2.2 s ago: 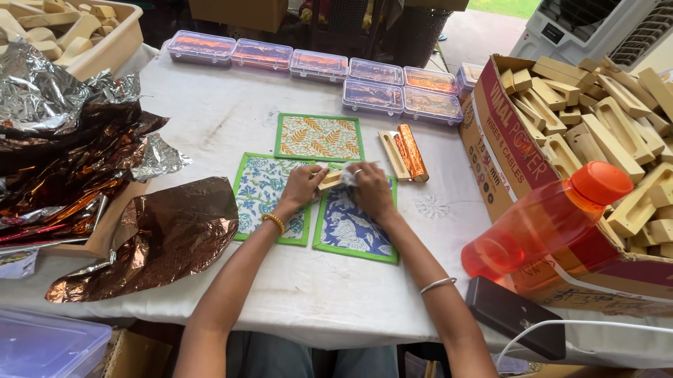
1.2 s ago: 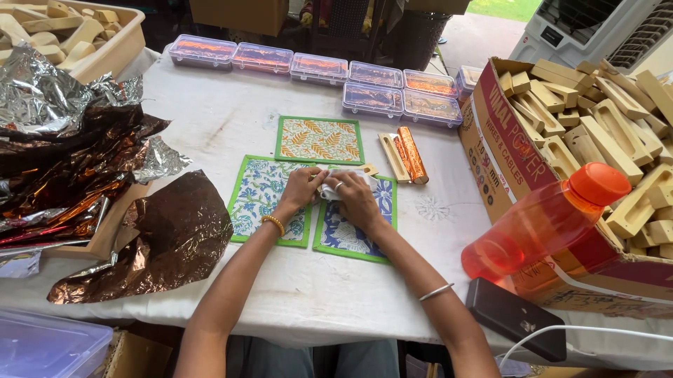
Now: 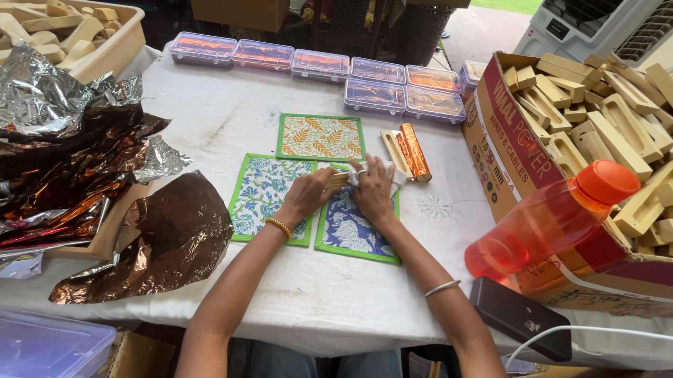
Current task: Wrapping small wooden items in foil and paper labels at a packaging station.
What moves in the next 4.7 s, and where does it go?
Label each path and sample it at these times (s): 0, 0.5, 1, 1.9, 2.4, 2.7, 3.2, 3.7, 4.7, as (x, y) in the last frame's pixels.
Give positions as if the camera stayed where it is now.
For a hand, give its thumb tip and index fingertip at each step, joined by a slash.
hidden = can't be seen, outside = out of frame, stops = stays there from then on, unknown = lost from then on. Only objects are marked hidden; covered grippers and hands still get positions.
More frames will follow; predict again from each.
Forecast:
small white cloth: (368, 173) (355, 175) (343, 181) (359, 174) (348, 171) (338, 180) (356, 169) (356, 171) (344, 184)
left hand: (339, 189)/(335, 170) (337, 189)/(330, 151) (337, 186)/(332, 154) (327, 180)/(331, 155) (330, 180)/(331, 153) (329, 182)/(331, 156) (323, 182)/(333, 159) (335, 178)/(344, 157) (338, 178)/(346, 157)
right hand: (354, 179)/(352, 159) (350, 186)/(350, 155) (345, 187)/(335, 162) (359, 181)/(353, 157) (348, 182)/(340, 158) (348, 186)/(341, 159) (354, 175)/(353, 157) (354, 174)/(355, 162) (344, 187)/(340, 170)

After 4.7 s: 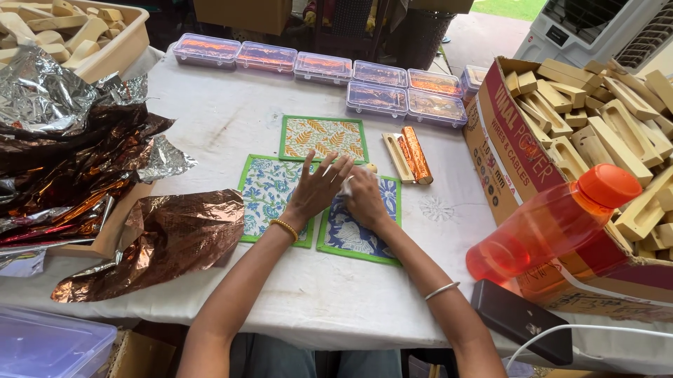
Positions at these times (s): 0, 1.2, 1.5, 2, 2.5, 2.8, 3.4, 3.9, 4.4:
grooved wooden block: (349, 174) (348, 174) (344, 172) (341, 171) (339, 174) (343, 174) (337, 178) (337, 183) (336, 184)
small white cloth: (347, 186) (346, 182) (346, 178) (358, 167) (359, 168) (337, 179) (346, 174) stops
left hand: (341, 180)/(350, 160) (337, 178)/(343, 160) (335, 177)/(335, 165) (333, 176)/(327, 156) (329, 180)/(326, 174) (326, 182)/(326, 172) (323, 185)/(329, 165) (425, 316)/(454, 280) (404, 244)/(422, 230)
right hand: (347, 189)/(343, 172) (347, 187)/(342, 167) (349, 182)/(344, 164) (358, 172)/(358, 152) (354, 172)/(355, 155) (345, 182)/(335, 161) (349, 182)/(342, 161) stops

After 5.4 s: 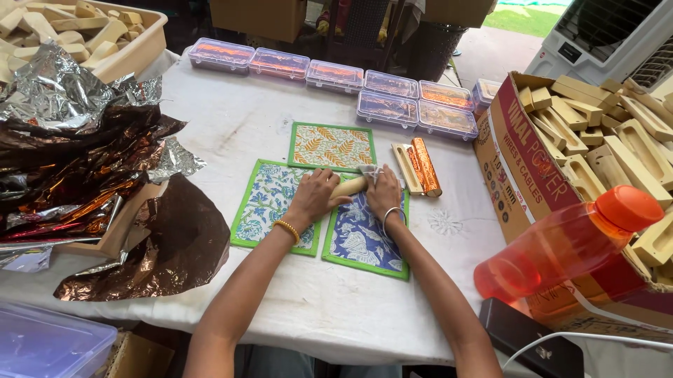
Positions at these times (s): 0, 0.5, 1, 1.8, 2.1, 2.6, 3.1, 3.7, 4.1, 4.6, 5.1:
grooved wooden block: (349, 187) (353, 177) (363, 185) (352, 187) (350, 185) (358, 190) (351, 184) (349, 184) (344, 190) stops
small white cloth: (370, 173) (373, 169) (382, 165) (367, 179) (367, 180) (374, 172) (366, 168) (366, 173) (349, 188) (356, 192) (356, 190)
left hand: (348, 197)/(335, 184) (341, 187)/(333, 182) (355, 188)/(347, 184) (346, 178)/(338, 186) (344, 177)/(336, 186) (358, 194)/(343, 189) (344, 175)/(338, 180) (342, 169)/(338, 177) (345, 174)/(338, 181) stops
right hand: (367, 179)/(373, 171) (370, 173)/(369, 164) (380, 168)/(378, 165) (370, 178)/(367, 166) (368, 179)/(365, 167) (374, 173)/(375, 168) (355, 190)/(347, 164) (342, 197)/(341, 178) (338, 199)/(350, 171) (346, 186)/(354, 176) (336, 198)/(350, 178)

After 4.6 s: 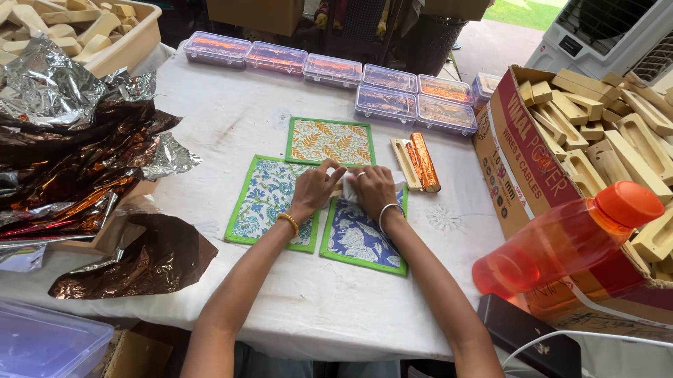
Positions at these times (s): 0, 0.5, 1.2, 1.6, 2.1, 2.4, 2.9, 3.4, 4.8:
grooved wooden block: (341, 190) (343, 188) (340, 185) (336, 163) (321, 165) (337, 160) (346, 167) (343, 176) (348, 185)
small white cloth: (354, 188) (354, 186) (352, 183) (359, 178) (370, 179) (366, 163) (364, 164) (359, 164) (366, 168)
left hand: (347, 172)/(340, 172) (345, 170)/(338, 170) (335, 159)/(330, 163) (348, 172)/(344, 165) (322, 160)/(325, 160) (334, 164)/(333, 168) (341, 188)/(341, 156) (338, 184)/(339, 161) (353, 193)/(353, 171)
right hand: (345, 182)/(353, 172) (334, 194)/(348, 174) (333, 196)/(356, 171) (346, 179)/(358, 174) (378, 160)/(386, 159) (371, 168)/(382, 158) (364, 167)/(369, 156) (357, 175)/(352, 164) (365, 163)/(369, 153)

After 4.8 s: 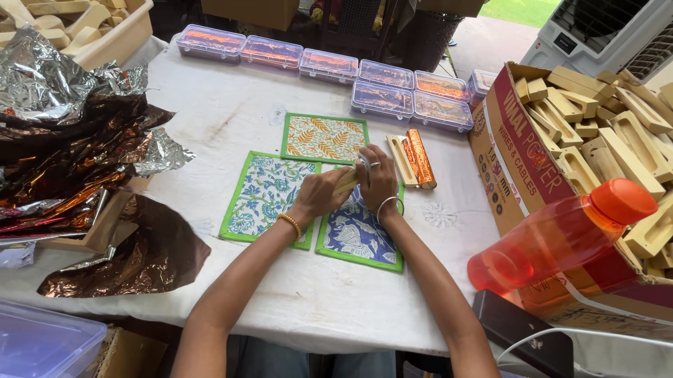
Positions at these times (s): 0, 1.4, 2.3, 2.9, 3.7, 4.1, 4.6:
grooved wooden block: (346, 182) (350, 172) (350, 175) (350, 178) (356, 178) (357, 172) (342, 178)
small white cloth: (364, 165) (371, 156) (372, 160) (373, 160) (379, 160) (388, 156) (348, 179)
left hand: (350, 190)/(351, 167) (349, 186)/(347, 165) (347, 188)/(345, 168) (351, 192)/(349, 169) (348, 189)/(353, 167) (349, 187)/(349, 163) (340, 180)/(337, 168)
right hand: (363, 159)/(367, 149) (378, 154)/(378, 142) (369, 159)/(373, 146) (373, 158)/(371, 149) (376, 155)/(373, 160) (386, 151)/(385, 154) (349, 183)/(348, 168)

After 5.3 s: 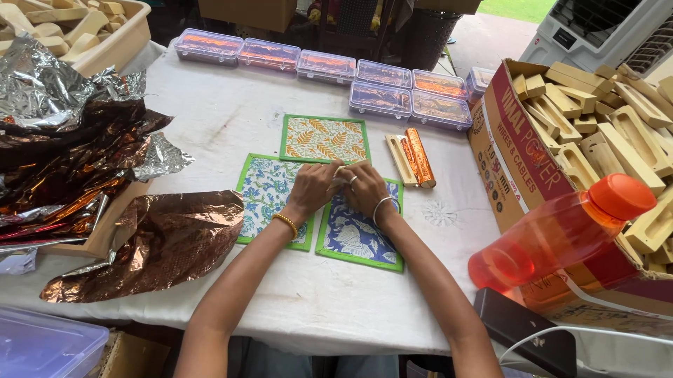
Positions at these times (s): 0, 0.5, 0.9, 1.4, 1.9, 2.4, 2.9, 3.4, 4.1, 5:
small white cloth: (343, 175) (362, 173) (342, 176) (358, 167) (361, 169) (343, 174) (338, 177) (342, 175) (339, 175) (351, 165)
left hand: (344, 184)/(342, 162) (344, 185)/(341, 164) (351, 187)/(338, 158) (345, 179)/(331, 151) (347, 182)/(339, 160) (347, 183)/(339, 160) (345, 183)/(339, 157) (346, 182)/(339, 158) (345, 183)/(338, 161) (340, 183)/(330, 145)
right hand: (345, 184)/(340, 172) (359, 173)/(354, 170) (351, 175)/(347, 167) (369, 172)/(360, 158) (370, 173)/(360, 161) (356, 176)/(345, 164) (349, 176)/(341, 165) (351, 173)/(345, 166) (346, 176)/(339, 166) (345, 176)/(345, 157)

